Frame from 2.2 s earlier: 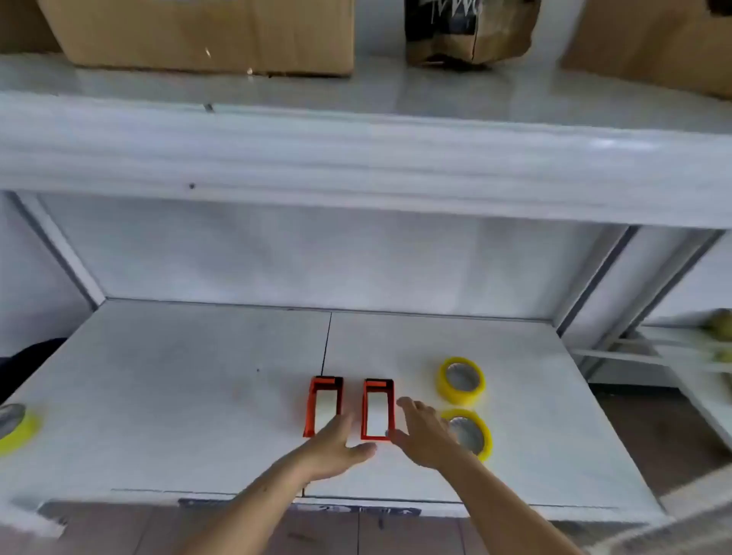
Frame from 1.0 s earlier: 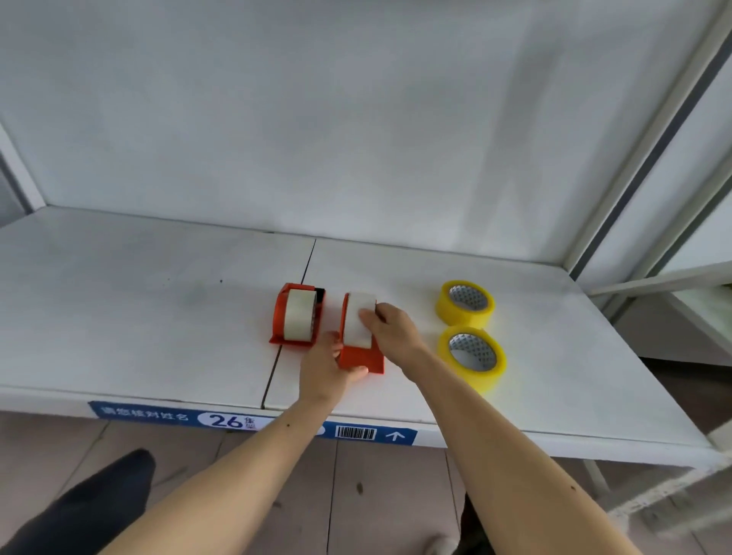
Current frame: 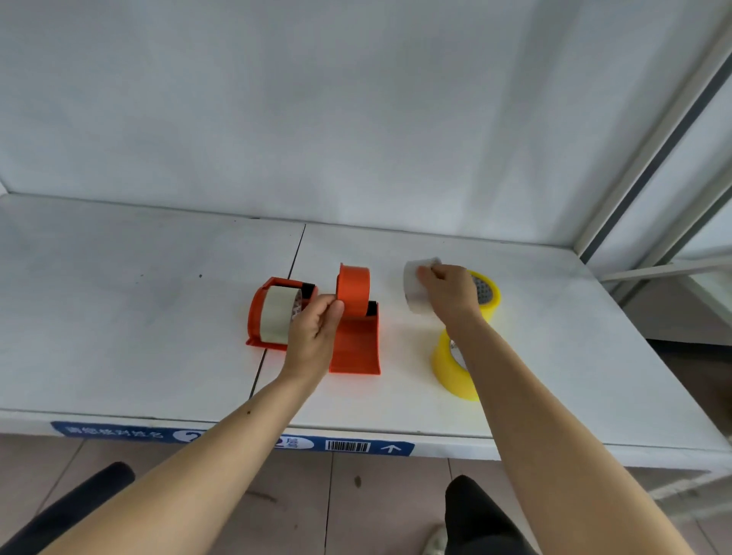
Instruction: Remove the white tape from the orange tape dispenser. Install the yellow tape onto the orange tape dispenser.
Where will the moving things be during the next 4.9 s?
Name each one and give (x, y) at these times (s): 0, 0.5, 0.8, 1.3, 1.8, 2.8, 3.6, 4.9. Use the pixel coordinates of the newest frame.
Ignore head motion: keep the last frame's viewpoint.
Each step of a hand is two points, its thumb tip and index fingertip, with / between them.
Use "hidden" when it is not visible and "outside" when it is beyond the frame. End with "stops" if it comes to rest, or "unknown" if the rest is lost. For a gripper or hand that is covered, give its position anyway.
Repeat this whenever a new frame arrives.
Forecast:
orange tape dispenser: (356, 323) (356, 321) (356, 322) (355, 326) (355, 349) (368, 327) (362, 350) (364, 351)
white tape roll: (420, 285) (396, 287) stops
yellow tape roll: (454, 368) (454, 368) (457, 361) (418, 306) (359, 299) (349, 318) (345, 335) (343, 348)
left hand: (342, 302)/(347, 317) (339, 301)/(347, 313) (340, 297)/(344, 295) (337, 306)/(347, 295) (345, 293)/(358, 287) (338, 327)/(351, 309) (333, 303)/(338, 308) (328, 313)/(322, 343)
right hand: (422, 270)/(425, 289) (398, 286)/(401, 290) (434, 355)/(462, 355) (428, 297)/(423, 315) (373, 291)/(359, 293) (349, 355)/(352, 337) (366, 295)/(374, 311) (402, 297)/(408, 314)

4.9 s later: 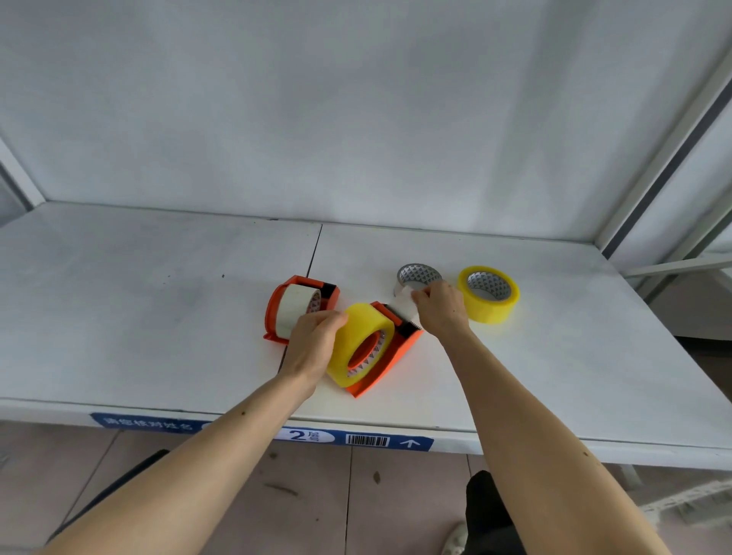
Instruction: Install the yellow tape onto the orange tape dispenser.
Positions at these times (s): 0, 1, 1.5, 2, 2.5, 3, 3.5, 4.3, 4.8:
orange tape dispenser: (382, 347) (364, 318) (369, 296) (362, 284) (350, 301) (335, 305) (335, 307) (360, 331) (380, 358)
yellow tape roll: (361, 344) (336, 327) (346, 318) (367, 317) (379, 318) (367, 316) (367, 320) (392, 343) (413, 368)
left hand: (347, 311)/(342, 340) (316, 281)/(327, 300) (305, 289)/(345, 289) (340, 326)/(373, 336) (368, 348)/(355, 329) (365, 368)/(353, 346) (366, 373)/(352, 351) stops
right hand: (418, 294)/(425, 311) (423, 316)/(421, 308) (398, 293)/(374, 296) (392, 272)/(394, 267) (369, 288)/(374, 283) (363, 284)/(374, 286) (357, 289)/(376, 281) (383, 303)/(393, 304) (385, 320)/(402, 309)

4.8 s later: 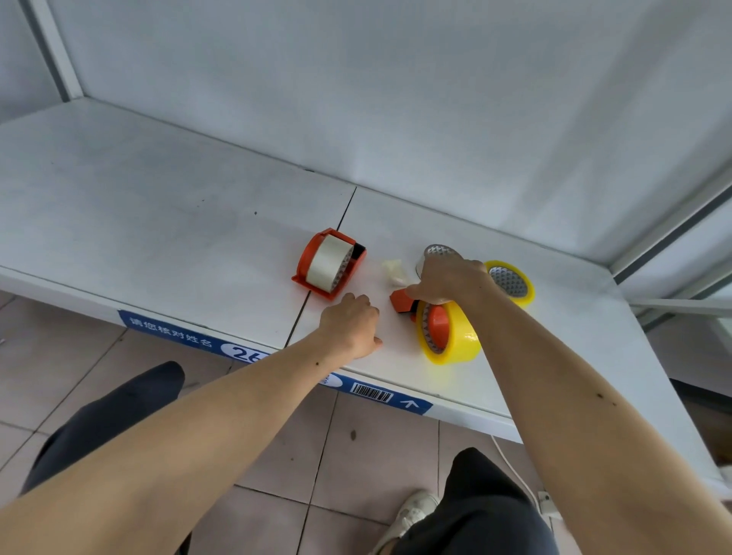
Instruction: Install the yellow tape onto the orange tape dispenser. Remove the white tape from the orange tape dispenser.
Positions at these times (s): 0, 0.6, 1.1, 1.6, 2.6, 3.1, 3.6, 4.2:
orange tape dispenser: (424, 314) (429, 317) (429, 315) (438, 308) stops
orange tape dispenser: (328, 263) (328, 263) (348, 253) (331, 275) (335, 271) (347, 265) (363, 262) (370, 264)
white tape roll: (329, 263) (329, 263) (343, 253) (340, 269) (351, 233) (401, 233) (445, 247) (452, 248)
left hand: (381, 335)/(369, 316) (388, 325)/(376, 302) (356, 265)/(327, 221) (330, 250)/(332, 260) (345, 295)/(328, 245) (339, 223)/(348, 231) (357, 214)/(355, 235) (363, 216)/(360, 239)
right hand: (412, 288)/(430, 282) (413, 287)/(436, 289) (414, 270)/(430, 295) (352, 251)/(362, 275) (361, 206)/(362, 221) (407, 212)/(414, 225) (444, 249)/(449, 261) (483, 286)/(497, 287)

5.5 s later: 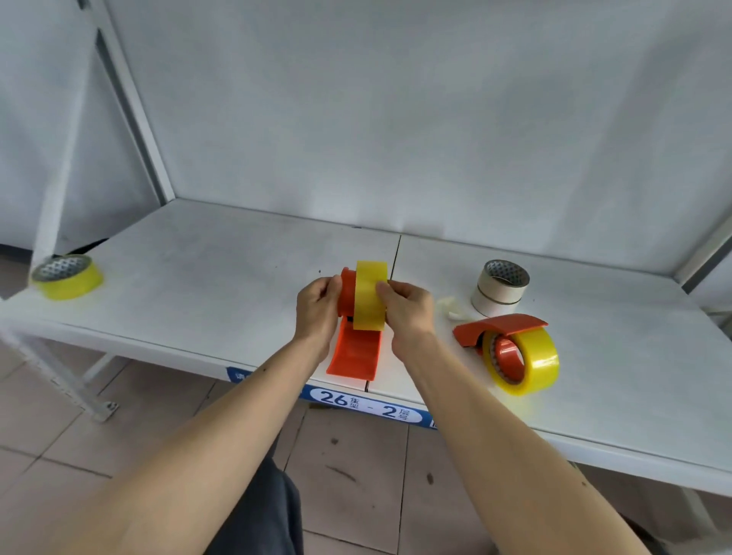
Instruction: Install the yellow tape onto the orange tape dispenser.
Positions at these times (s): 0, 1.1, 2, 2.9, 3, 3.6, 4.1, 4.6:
orange tape dispenser: (355, 338) (345, 347) (349, 348) (345, 348) (346, 348) (349, 342) (339, 336) (344, 303)
yellow tape roll: (369, 295) (342, 314) (334, 332) (329, 336) (327, 337) (323, 336) (312, 330) (317, 313)
left hand: (338, 274)/(346, 297) (327, 283)/(331, 307) (349, 295)/(347, 302) (339, 302)/(334, 302) (334, 303)/(330, 308) (336, 296)/(323, 317) (320, 291)/(318, 310) (292, 285)/(302, 300)
right hand: (375, 285)/(377, 285) (388, 291)/(373, 310) (365, 310)/(364, 315) (383, 346)/(398, 339) (395, 350)/(405, 337) (410, 306)/(410, 294) (426, 297)/(430, 288) (382, 322)/(377, 308)

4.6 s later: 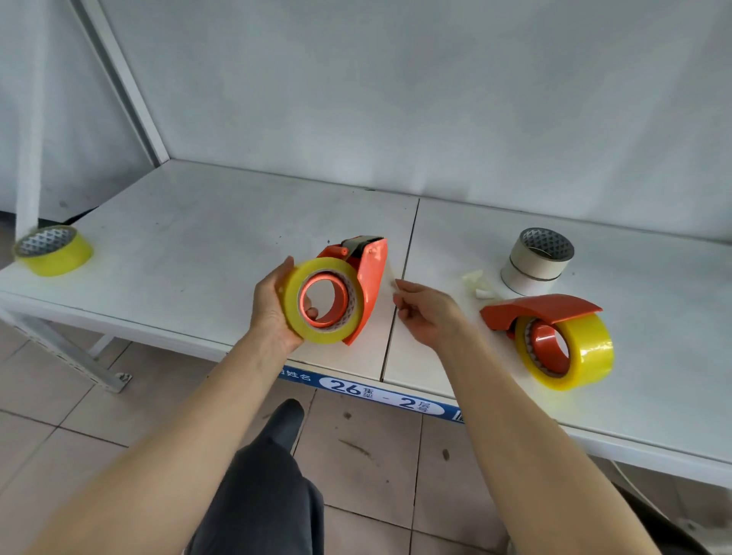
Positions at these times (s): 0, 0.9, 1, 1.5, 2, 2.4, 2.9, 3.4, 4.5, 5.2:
orange tape dispenser: (356, 283) (378, 236) (379, 233) (340, 258) (348, 263) (351, 262) (350, 270) (347, 274) (361, 283) (391, 296)
yellow tape roll: (324, 300) (366, 271) (371, 267) (368, 276) (370, 283) (369, 282) (372, 283) (372, 281) (392, 286) (424, 307)
left hand: (295, 262)/(307, 280) (321, 264)/(360, 271) (327, 265)/(365, 279) (327, 272)/(311, 273) (327, 277)/(332, 258) (327, 279)/(333, 256) (314, 277)/(327, 265) (309, 270)/(322, 254) (308, 311)/(298, 273) (304, 310)/(303, 282)
right hand: (399, 302)/(394, 287) (397, 240)/(393, 238) (398, 233)/(395, 231) (338, 244)/(335, 232) (333, 264)/(343, 221) (337, 251)/(355, 234) (338, 251)/(357, 241) (322, 262)/(368, 255) (346, 274)/(379, 256) (374, 289)/(414, 274)

